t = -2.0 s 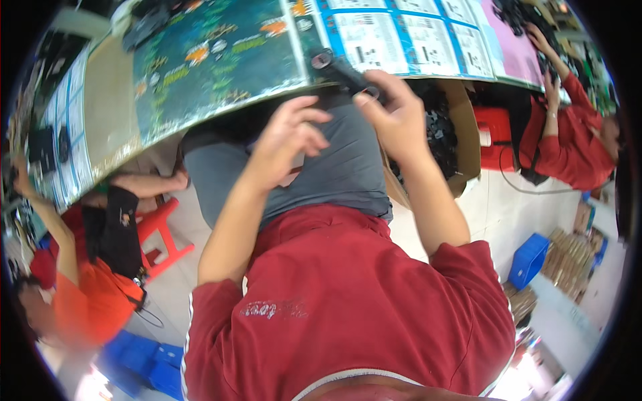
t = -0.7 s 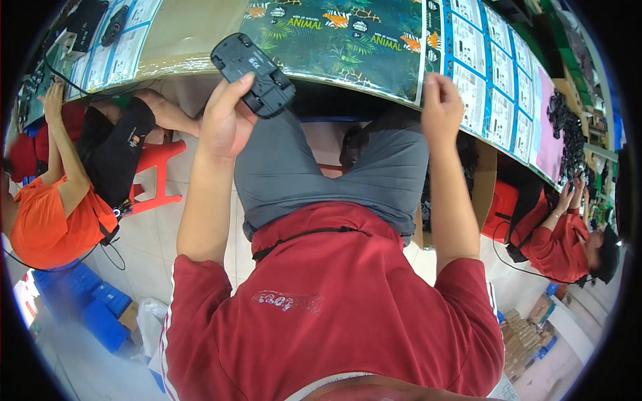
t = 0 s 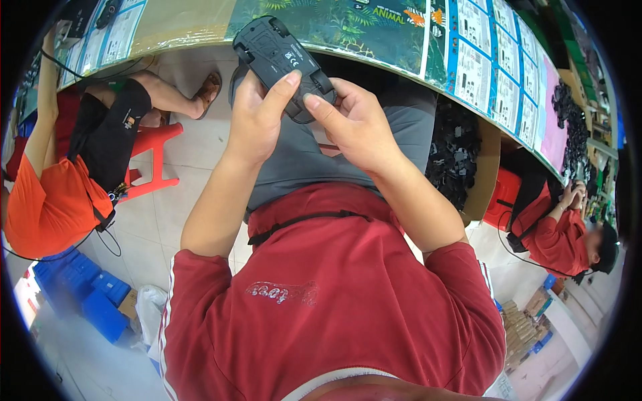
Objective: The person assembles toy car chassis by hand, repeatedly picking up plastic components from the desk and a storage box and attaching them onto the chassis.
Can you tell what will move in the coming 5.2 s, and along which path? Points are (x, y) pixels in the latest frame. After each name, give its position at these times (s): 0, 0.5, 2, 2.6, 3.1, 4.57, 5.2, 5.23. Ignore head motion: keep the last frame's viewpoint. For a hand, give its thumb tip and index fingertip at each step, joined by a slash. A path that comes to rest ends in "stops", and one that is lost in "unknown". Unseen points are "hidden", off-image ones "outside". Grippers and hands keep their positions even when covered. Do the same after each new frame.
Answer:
black toy car chassis: (284, 68) (286, 75) (128, 4) stops
left hand: (293, 74)/(294, 61) (301, 93)/(301, 68) (135, 12)/(116, 8) outside outside outside stops
right hand: (308, 100)/(307, 105) (305, 85)/(311, 106) (419, 40)/(423, 41) (413, 40)/(418, 36) outside outside outside outside

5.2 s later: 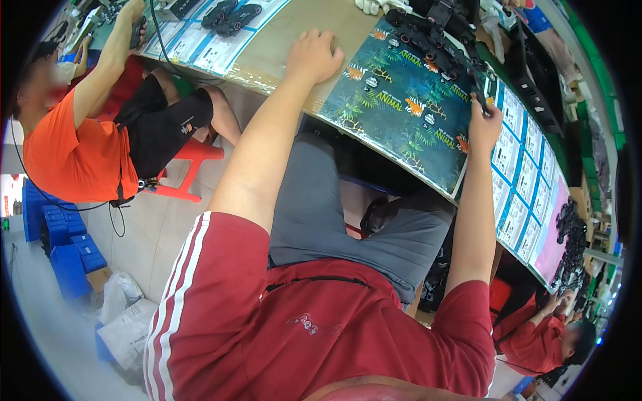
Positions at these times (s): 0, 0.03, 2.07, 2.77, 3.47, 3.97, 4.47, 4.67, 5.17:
black toy car chassis: (480, 97) (482, 102) (477, 123) (480, 160) (551, 246) (540, 243) (434, 204) (385, 171) (272, 45)
left hand: (340, 48)/(330, 37) (343, 48)/(333, 36) (334, 44)/(327, 31) (337, 42)/(329, 29) (320, 38)/(314, 27) (318, 38)/(312, 27) (420, 208)/(427, 199) (375, 168)/(385, 158) (269, 42)/(274, 47)
right hand: (474, 97)/(482, 103) (480, 107)/(488, 112) (465, 133)/(480, 128) (473, 176)/(489, 161) (541, 253)/(552, 250) (532, 247)/(543, 246) (421, 224)/(446, 204) (399, 218)/(418, 200) (466, 160)/(471, 160)

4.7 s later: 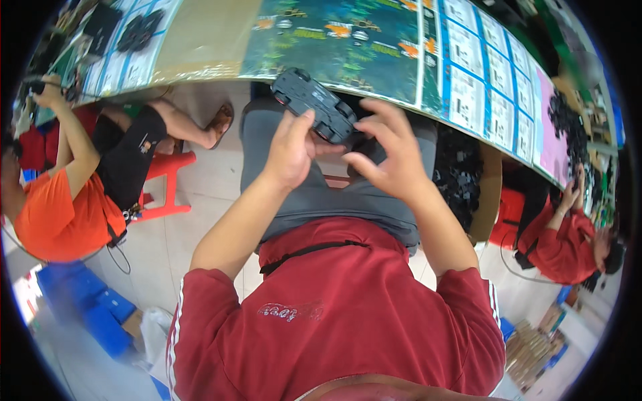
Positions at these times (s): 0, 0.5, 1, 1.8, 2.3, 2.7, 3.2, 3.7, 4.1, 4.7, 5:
black toy car chassis: (314, 104) (175, 44) (161, 38) (160, 27) stops
black toy car chassis: hidden hidden hidden hidden hidden hidden outside outside (427, 34) (429, 15) (424, 13)
left hand: (309, 108)/(320, 94) (173, 43)/(181, 44) (176, 44)/(144, 47) (172, 41)/(151, 35) (172, 39)/(152, 33) (228, 16)/(223, 5) (230, 9)/outside (235, 5)/outside unknown
right hand: (356, 149)/(369, 122) (415, 67)/(421, 65) (419, 71)/(423, 67) (417, 70)/(421, 67) (415, 72)/(420, 69) (410, 71)/(416, 64) outside (394, 2)/(399, 0) (458, 41)/(452, 50) (425, 22)/(444, 16) (420, 18)/(439, 12)

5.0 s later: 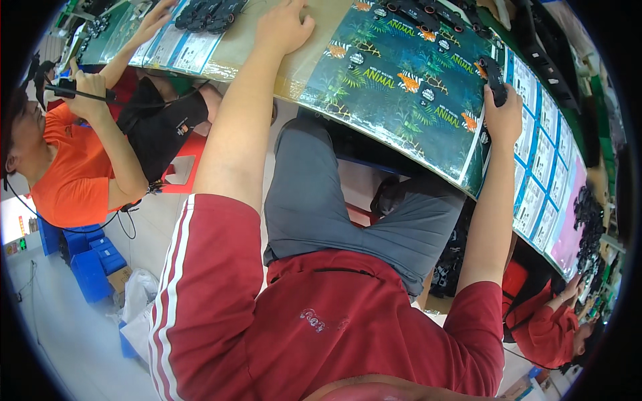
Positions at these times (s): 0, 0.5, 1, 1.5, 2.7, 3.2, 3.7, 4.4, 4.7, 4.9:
black toy car chassis: (494, 80) (494, 82) (494, 81) (493, 80) (496, 83) (492, 91) (492, 89) (514, 190) (559, 220) (555, 216)
left hand: (309, 17)/(304, 4) (308, 15)/(304, 3) (310, 16)/(305, 3) (309, 16)/(305, 3) (311, 16)/(306, 3) (301, 14)/(297, 3) (297, 13)/(293, 0) (295, 11)/(291, 0) (289, 12)/outside (288, 10)/outside
right hand: (489, 86)/(508, 83) (488, 86)/(507, 84) (489, 87)/(508, 85) (489, 87)/(508, 85) (489, 90)/(507, 87) (481, 99)/(500, 92) (479, 97)/(498, 89) (506, 205)/(521, 191) (554, 232)/(564, 229) (552, 227)/(562, 225)

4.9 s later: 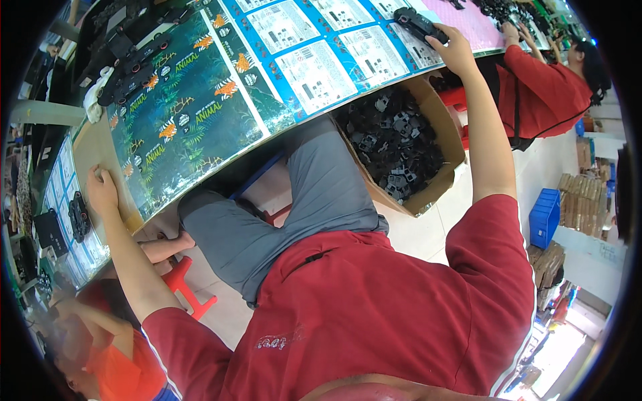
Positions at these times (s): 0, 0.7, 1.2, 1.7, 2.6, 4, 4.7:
black toy car chassis: (420, 26) (381, 43) (202, 210) (158, 227) (82, 220) (79, 230) (79, 230)
black toy car chassis: hidden hidden hidden hidden hidden (175, 32) (227, 17)
left hand: (103, 169)/(96, 165) (112, 175)/(108, 172) (200, 212)/(201, 192) (161, 227)/(161, 211) (78, 228)/(80, 225) (121, 162)/(116, 160) (120, 159)/(115, 159)
right hand: (430, 36)/(437, 23) (386, 62)/(403, 42) (240, 220)/(227, 194) (222, 117)/(224, 109) (228, 115)/(228, 107) (185, 25)/(193, 11) (212, 26)/outside

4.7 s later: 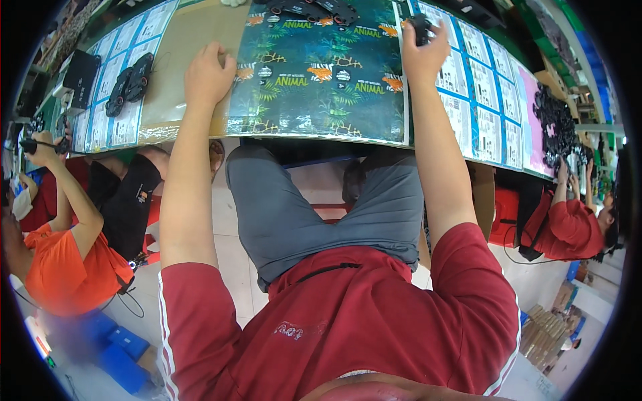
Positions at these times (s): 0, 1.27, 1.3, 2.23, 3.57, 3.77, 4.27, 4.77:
black toy car chassis: (420, 29) (391, 33) (390, 32) (390, 34) (489, 145) (492, 135) (478, 116) (455, 92)
left hand: (230, 56)/(221, 52) outside outside outside (314, 69)/(310, 67) stops
right hand: (407, 25)/(440, 19) (388, 49)/(403, 38) (388, 49)/(403, 38) (389, 50)/(403, 40) (482, 159)/(493, 153) (485, 148)/(499, 144) (472, 127)/(491, 126) (444, 105)/(465, 97)

